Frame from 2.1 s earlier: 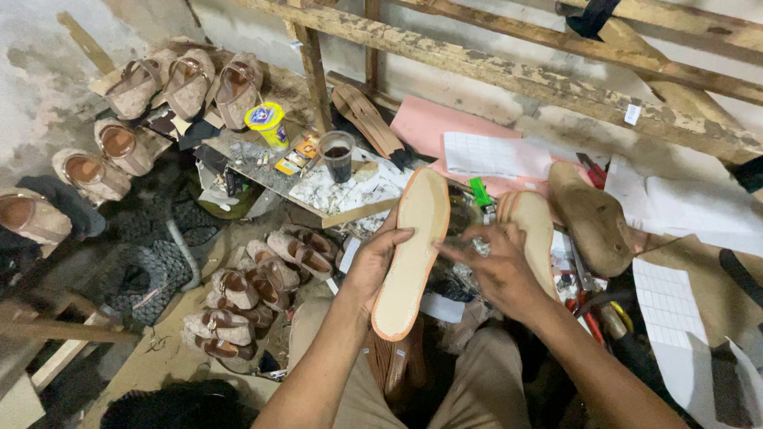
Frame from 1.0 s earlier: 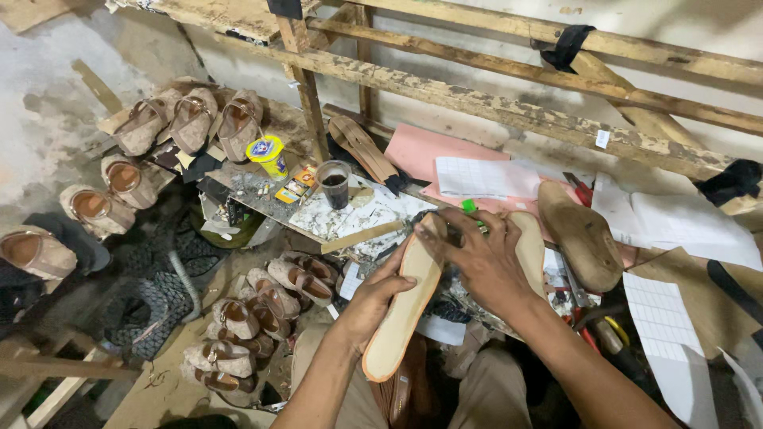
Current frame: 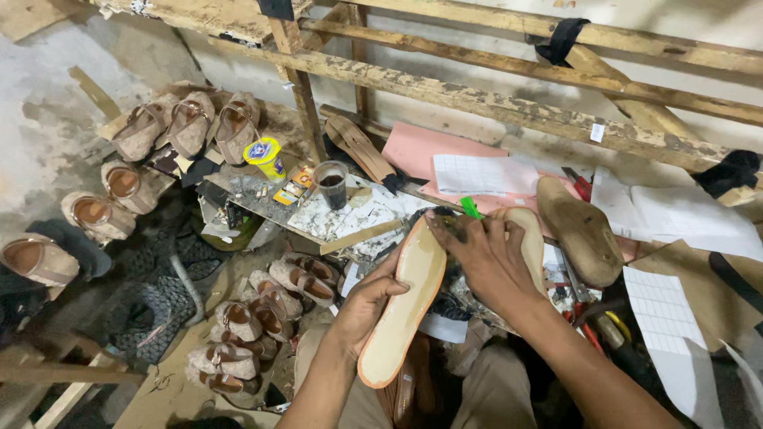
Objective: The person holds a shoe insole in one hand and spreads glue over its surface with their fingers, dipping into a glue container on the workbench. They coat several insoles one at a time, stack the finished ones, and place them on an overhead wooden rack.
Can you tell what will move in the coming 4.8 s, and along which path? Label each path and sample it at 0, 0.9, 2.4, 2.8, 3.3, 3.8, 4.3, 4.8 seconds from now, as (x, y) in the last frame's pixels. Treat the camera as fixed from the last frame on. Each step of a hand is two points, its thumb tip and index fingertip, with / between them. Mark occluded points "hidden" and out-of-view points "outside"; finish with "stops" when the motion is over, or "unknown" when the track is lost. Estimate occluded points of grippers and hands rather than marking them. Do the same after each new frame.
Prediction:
cream insole with orange rim: (404, 300) (401, 293) (407, 277) (404, 263) (402, 258) (405, 262) (423, 284) (419, 297)
left hand: (400, 290)/(419, 234) (385, 262)/(404, 230) (390, 242)/(417, 234) (382, 232)/(407, 224) (380, 225)/(403, 214) (386, 235)/(392, 207) (409, 261)/(420, 219) (405, 265)/(432, 238)
right hand: (478, 252)/(429, 217) (472, 282)/(411, 268) (476, 260)/(428, 229) (456, 302)/(412, 283) (458, 301)/(402, 283) (455, 310)/(401, 306) (496, 259)/(446, 221) (471, 272)/(415, 248)

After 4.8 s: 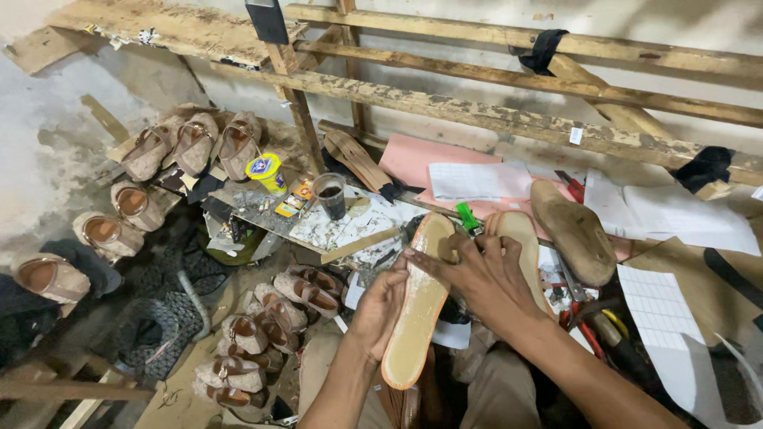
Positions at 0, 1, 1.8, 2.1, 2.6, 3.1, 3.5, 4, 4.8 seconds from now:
cream insole with orange rim: (418, 302) (387, 244) hidden hidden hidden hidden hidden hidden hidden
cream insole with orange rim: (522, 256) (522, 256) (522, 256) (522, 256) (522, 256) (496, 267) (419, 327) (376, 327) (406, 306)
left hand: (404, 270)/(429, 243) (363, 234)/(351, 193) (384, 260)/(396, 221) (386, 264)/(397, 227) (436, 283)/(445, 275) (486, 276)/(491, 266) (409, 306)/(424, 299) (384, 314)/(396, 288) (398, 286)/(417, 253)
right hand: (469, 275)/(413, 254) (438, 306)/(471, 241) unknown

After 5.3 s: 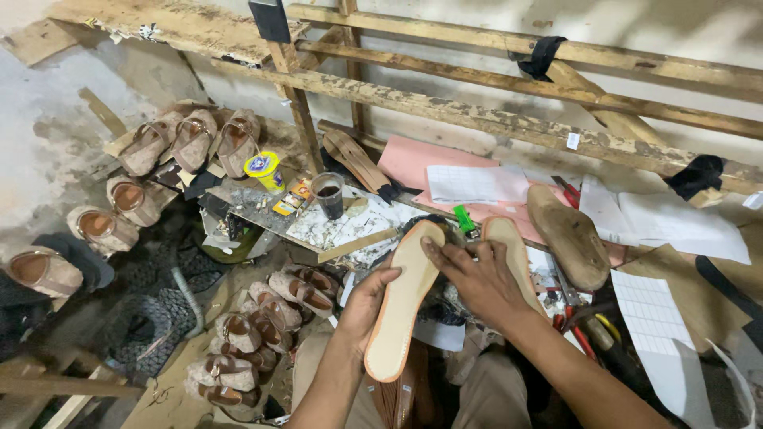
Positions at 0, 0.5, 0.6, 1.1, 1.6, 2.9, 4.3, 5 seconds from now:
cream insole with orange rim: (404, 299) (406, 301) (404, 296) (405, 310) (380, 322) (404, 297) (421, 315) (427, 201)
left hand: (397, 273)/(416, 249) (397, 269)/(419, 254) (393, 265)/(412, 248) (396, 286)/(413, 248) (373, 292)/(386, 259) (376, 258)/(408, 242) (409, 287)/(427, 238) (404, 197)/(388, 139)
right hand: (465, 277)/(427, 247) (465, 286)/(415, 264) (457, 303)/(404, 293) (470, 275)/(427, 243) (435, 255)/(436, 232) (448, 275)/(387, 270) (486, 243)/(444, 221) (486, 258)/(467, 220)

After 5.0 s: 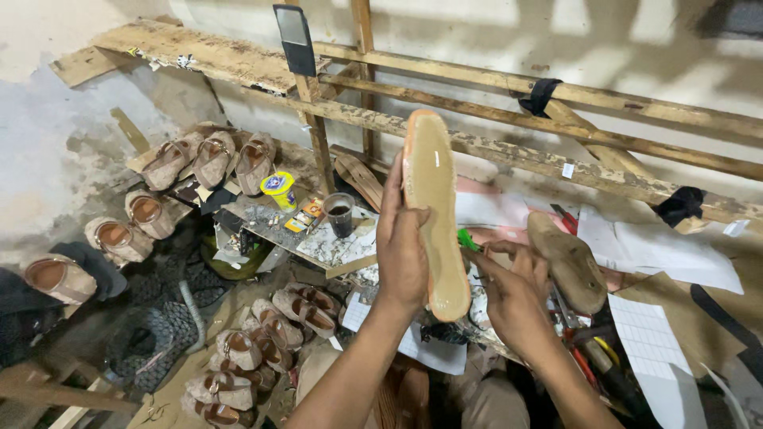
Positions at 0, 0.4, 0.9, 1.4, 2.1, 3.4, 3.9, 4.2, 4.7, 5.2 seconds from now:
cream insole with orange rim: (435, 214) (406, 246) outside hidden hidden hidden hidden hidden hidden hidden
cream insole with orange rim: (514, 280) (514, 280) (514, 280) (514, 280) (509, 282) (394, 330) (406, 318) (404, 303) stops
left hand: (411, 215)/(399, 161) (365, 225)/(369, 192) (411, 256)/(435, 243) (414, 280)/(439, 273) (484, 303)/(474, 289) (391, 317)/(402, 279) (402, 301)/(421, 267) (399, 282)/(412, 253) (394, 270)/(410, 254) (394, 270)/(414, 268)
right hand: (488, 278)/(470, 240) (464, 300)/(477, 252) outside (390, 49)/outside (500, 334)/(538, 269) (448, 289)/(437, 270) (472, 280)/(445, 245) (464, 310)/(433, 281) (446, 335)/(412, 307) (465, 292)/(407, 287)

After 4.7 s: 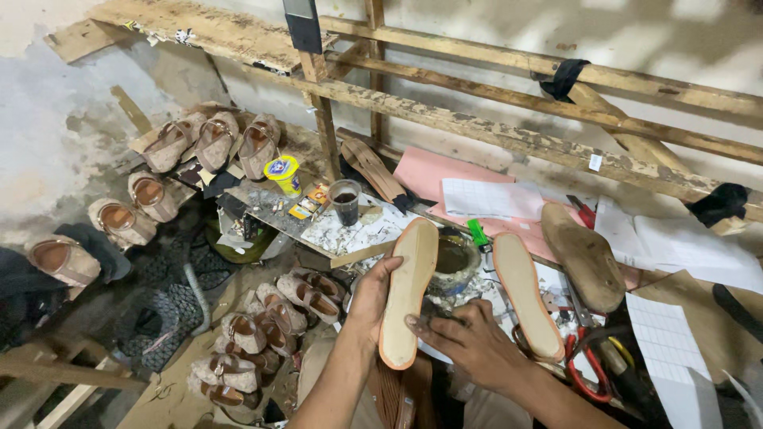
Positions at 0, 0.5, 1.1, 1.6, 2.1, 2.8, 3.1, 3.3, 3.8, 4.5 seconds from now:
cream insole with orange rim: (408, 292) (412, 296) (402, 280) (408, 297) (393, 320) (409, 322) (408, 316) (408, 311) (415, 321) (398, 229)
left hand: (400, 261)/(416, 245) (400, 261)/(420, 259) (381, 251)/(402, 243) (388, 264)/(415, 254) (384, 287)/(400, 255) (400, 290)/(421, 257) (384, 267)/(424, 258) (374, 261)/(415, 248) (400, 289)/(420, 264) (326, 235)/(365, 197)
right hand: (451, 328)/(417, 300) (473, 285)/(413, 280) (450, 340)/(400, 330) (477, 303)/(426, 276) (444, 263)/(449, 252) (479, 291)/(431, 247) (466, 277)/(407, 264) (449, 299)/(393, 295) (473, 284)/(431, 245) (449, 302)/(473, 235)

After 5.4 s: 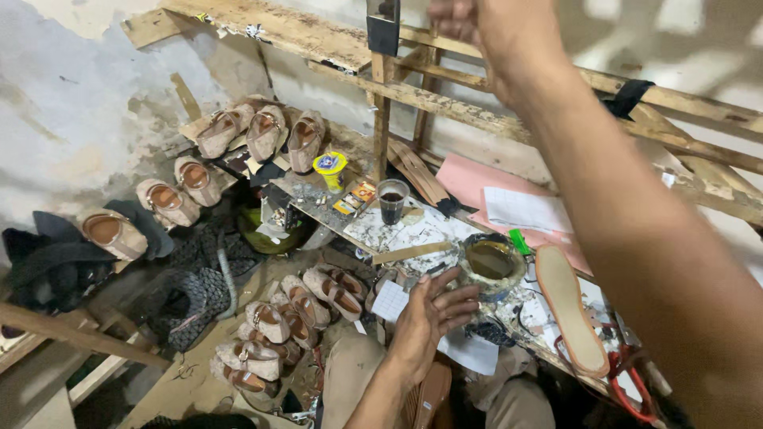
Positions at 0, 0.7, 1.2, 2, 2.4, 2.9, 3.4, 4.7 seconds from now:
cream insole with orange rim: (570, 310) (552, 315) (557, 304) (480, 349) (424, 337) (448, 319) (452, 300) (453, 304)
left hand: (424, 278)/(459, 272) (531, 322)/(533, 310) (542, 301)/(549, 301) (469, 329)/(482, 324) (419, 318)/(427, 291) (441, 307)/(454, 268) (441, 278)/(453, 250) (441, 278)/(451, 247)
right hand: outside (565, 336)/(596, 280) (552, 310)/(604, 259) (503, 300)/(551, 240) (480, 276)/(483, 265) (506, 304)/(473, 268) (492, 323)/(469, 288) (481, 340)/(466, 307)

